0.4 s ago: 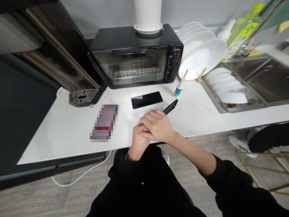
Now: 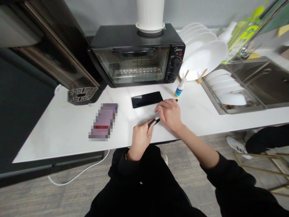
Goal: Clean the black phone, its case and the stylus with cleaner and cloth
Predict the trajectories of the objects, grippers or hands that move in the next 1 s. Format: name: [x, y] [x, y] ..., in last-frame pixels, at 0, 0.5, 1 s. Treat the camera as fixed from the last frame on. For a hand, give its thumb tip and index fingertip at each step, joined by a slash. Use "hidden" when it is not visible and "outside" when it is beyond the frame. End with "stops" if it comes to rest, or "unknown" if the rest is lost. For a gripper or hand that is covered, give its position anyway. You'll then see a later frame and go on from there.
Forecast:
small light gray cleaning cloth: [158, 115] [168, 110] [159, 115]
left hand: [152, 123]/[153, 124] [154, 124]/[157, 119] [152, 125]/[154, 124]
right hand: [157, 107]/[156, 114] [169, 101]/[165, 107] [158, 109]/[158, 114]

